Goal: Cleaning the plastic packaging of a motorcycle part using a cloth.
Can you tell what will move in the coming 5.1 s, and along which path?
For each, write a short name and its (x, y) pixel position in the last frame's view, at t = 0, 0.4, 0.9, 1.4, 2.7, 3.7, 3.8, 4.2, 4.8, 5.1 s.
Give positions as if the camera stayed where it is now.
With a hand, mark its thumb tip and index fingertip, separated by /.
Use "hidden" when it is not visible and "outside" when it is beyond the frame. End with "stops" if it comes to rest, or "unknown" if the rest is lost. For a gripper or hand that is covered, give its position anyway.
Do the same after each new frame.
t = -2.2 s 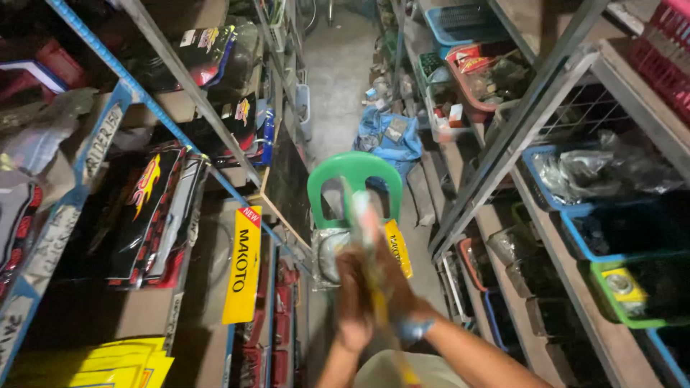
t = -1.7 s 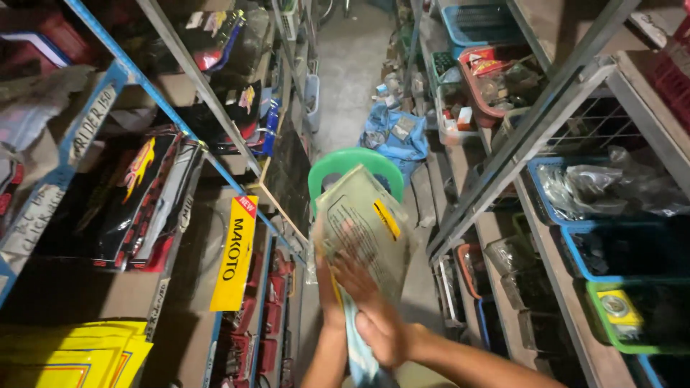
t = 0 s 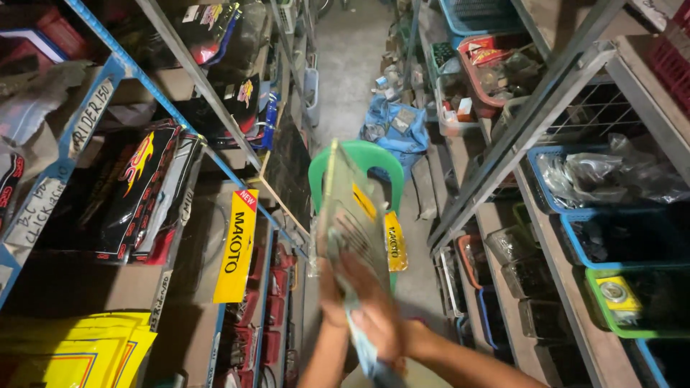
light blue cloth: (361, 334) (369, 267) (358, 332) (354, 338) (365, 311) (365, 203) (350, 206) (357, 206) (368, 292) (371, 279)
clear Makoto cable packet with yellow header: (354, 232) (362, 229) (367, 226) (360, 218) (368, 237) (378, 266) (379, 231) (365, 242) (362, 220) (371, 225)
left hand: (335, 271)/(336, 240) (352, 287)/(361, 262) (334, 264)/(345, 236) (320, 251)/(329, 208) (347, 251)/(347, 216) (368, 258)/(363, 227) (365, 264)/(360, 230) (358, 260)/(361, 231) (364, 240)/(348, 207) (345, 230)/(359, 221)
right hand: (357, 307)/(341, 260) (351, 269)/(347, 242) (349, 308)/(347, 253) (358, 312)/(339, 260) (365, 272)/(362, 230) (366, 243)/(362, 201) (358, 258)/(357, 214) (368, 265)/(354, 222) (354, 275)/(360, 243) (358, 246)/(365, 219)

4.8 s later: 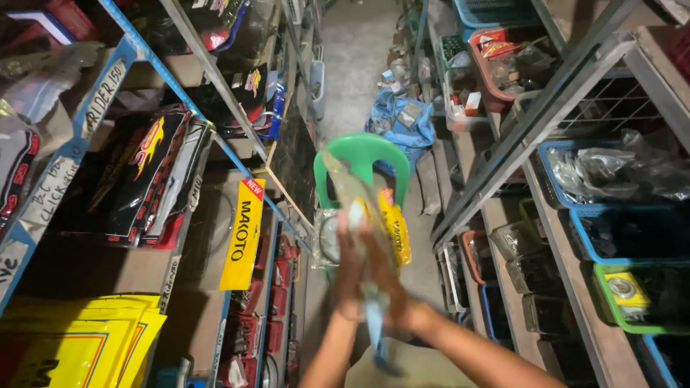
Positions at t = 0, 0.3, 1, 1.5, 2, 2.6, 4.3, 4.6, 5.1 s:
light blue cloth: (371, 302) (374, 284) (393, 248) (371, 234) (384, 313) (381, 202) (378, 307) (387, 202) (384, 194)
clear Makoto cable packet with yellow header: (364, 226) (373, 230) (388, 254) (390, 246) (385, 220) (376, 209) (374, 231) (383, 251) (375, 249)
left hand: (366, 247)/(351, 211) (347, 235)/(361, 226) (370, 263)/(388, 244) (371, 275)/(391, 274) (365, 266)/(351, 223) (385, 276)/(374, 216) (349, 247)/(358, 209) (374, 268)/(376, 237) (375, 274)/(356, 229)
right hand: (357, 283)/(363, 252) (361, 250)/(367, 222) (374, 285)/(378, 248) (358, 279)/(353, 231) (386, 275)/(382, 253) (374, 254)/(383, 209) (398, 312)/(401, 314) (378, 237)/(390, 199) (403, 226)/(384, 188)

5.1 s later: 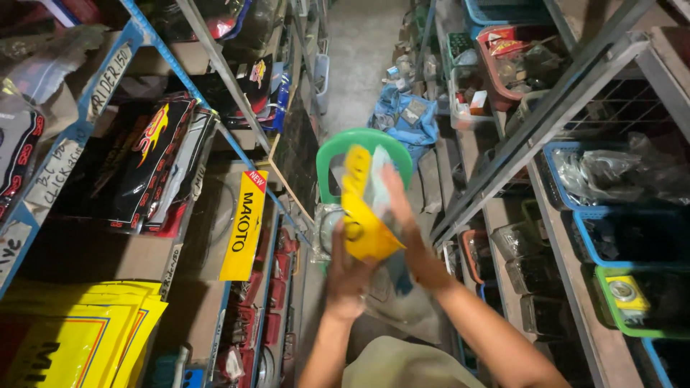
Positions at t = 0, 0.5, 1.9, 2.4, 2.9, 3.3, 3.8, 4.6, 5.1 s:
light blue cloth: (382, 183) (368, 284) (325, 217) (346, 197) (358, 199) (353, 188) (377, 199) (388, 178) (421, 172)
clear Makoto cable packet with yellow header: (372, 237) (361, 210) (332, 231) (337, 250) (352, 250) (368, 242) (383, 263) (369, 185) (368, 197)
left hand: (371, 262)/(353, 218) (341, 230)/(354, 210) (321, 254)/(326, 228) (301, 248)/(321, 224) (305, 246)/(334, 206) (356, 286)/(354, 225) (358, 295)/(376, 246) (372, 231)/(334, 184) (349, 252)/(319, 237)
right hand: (400, 214)/(381, 177) (371, 258)/(369, 257) (330, 270)/(321, 232) (356, 247)/(350, 212) (351, 223)/(350, 190) (357, 221)/(345, 198) (371, 196)/(386, 200) (402, 204)/(384, 183) (411, 175)/(412, 179)

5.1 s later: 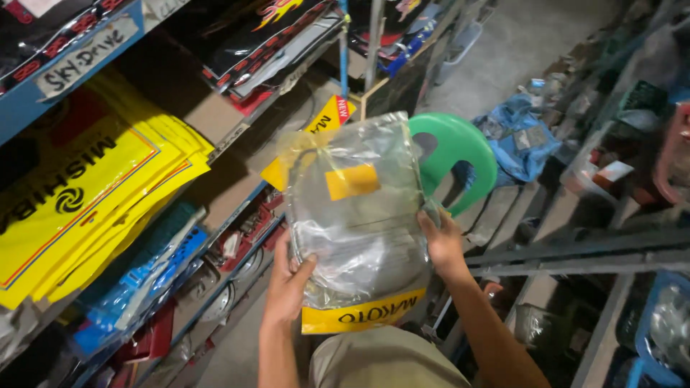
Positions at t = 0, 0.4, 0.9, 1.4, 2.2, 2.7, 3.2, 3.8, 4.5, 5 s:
light blue cloth: (429, 213) (371, 175) (341, 140) (325, 135) (325, 150) (371, 229) (372, 254) (382, 241) (366, 200) (346, 199)
clear Makoto cable packet with yellow header: (356, 221) (281, 175) (264, 127) (267, 98) (273, 106) (240, 174) stops
clear Makoto cable packet with yellow header: (298, 281) (298, 281) (298, 281) (298, 281) (298, 281) (298, 281) (298, 281) (398, 169) (400, 98) (404, 115)
left hand: (313, 258)/(293, 226) (250, 209)/(238, 204) (261, 187)/(232, 178) (263, 169)/(254, 162) (270, 175)/(255, 168) (337, 254)/(334, 250) (340, 244)/(326, 233) (343, 231)/(342, 231) (359, 175)/(353, 150) (325, 189)/(331, 166)
right hand: (417, 212)/(417, 216) (355, 160)/(358, 164) (327, 140)/(330, 145) (314, 126)/(318, 128) (318, 132)/(327, 143) (370, 220)/(374, 233) (371, 248)/(375, 256) (388, 237)/(394, 242) (372, 221)/(362, 191) (342, 228)/(343, 187)

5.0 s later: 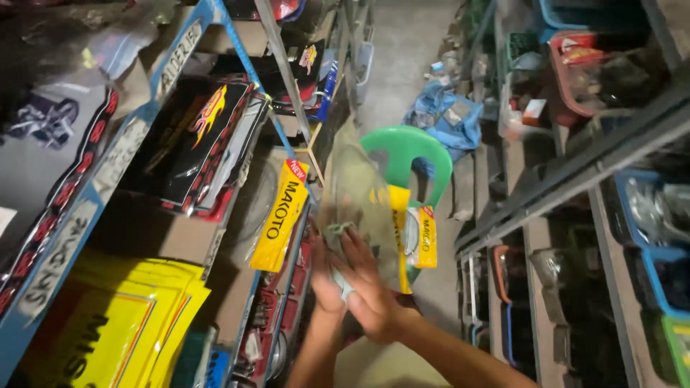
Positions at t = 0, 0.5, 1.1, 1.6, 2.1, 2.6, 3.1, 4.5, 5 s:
light blue cloth: (341, 259) (358, 244) (375, 213) (354, 223) (362, 244) (408, 298) (451, 273) (431, 274) (412, 262)
clear Makoto cable packet with yellow header: (361, 216) (396, 245) (425, 268) (383, 294) (329, 353) (424, 378) (480, 358) (406, 361) (415, 338)
left hand: (320, 246)/(318, 220) (335, 250)/(354, 217) (395, 310)/(373, 243) (341, 317)/(341, 268) (319, 346)/(323, 308) (368, 345)/(385, 318) (401, 329)/(409, 317) (318, 325)/(322, 314) (330, 320)/(333, 307)
right hand: (347, 287)/(334, 250) (373, 298)/(347, 260) (377, 253)/(371, 217) (354, 253)/(346, 219) (364, 268)/(365, 234) (414, 297)/(414, 295) (455, 270)/(461, 284) (437, 270)/(443, 281) (417, 261)/(420, 261)

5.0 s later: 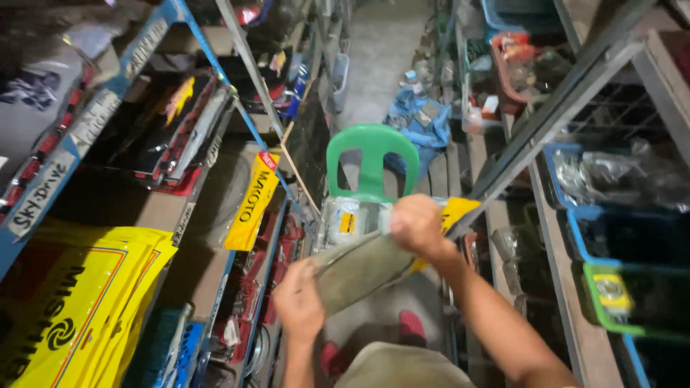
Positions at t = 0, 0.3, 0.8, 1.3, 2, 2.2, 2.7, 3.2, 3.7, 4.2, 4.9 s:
light blue cloth: (388, 219) (464, 186) (394, 218) (309, 286) (323, 248) (307, 287) (321, 277) (312, 266) (290, 270) (300, 260) (326, 237)
clear Makoto cable packet with yellow header: (372, 259) (378, 240) (332, 231) (321, 228) (322, 225) (308, 204) (318, 217) (309, 211) (307, 229) (307, 237) (315, 226)
left hand: (312, 269)/(316, 259) (292, 265)/(312, 256) (277, 271)/(294, 261) (272, 285)/(304, 243) (290, 283)/(311, 252) (269, 270)/(289, 237) (250, 272)/(281, 223) (266, 262)/(296, 238) (261, 276)/(286, 254) (277, 267)/(300, 247) (309, 276)/(321, 242)
right hand: (393, 218)/(395, 218) (492, 195)/(472, 175) (410, 204)/(389, 187) (308, 311)/(311, 269) (323, 273)/(319, 235) (300, 321)/(297, 283) (309, 320)/(302, 286) (304, 321)/(291, 276) (280, 320)/(269, 274) (295, 312)/(281, 272) (330, 254)/(316, 224)

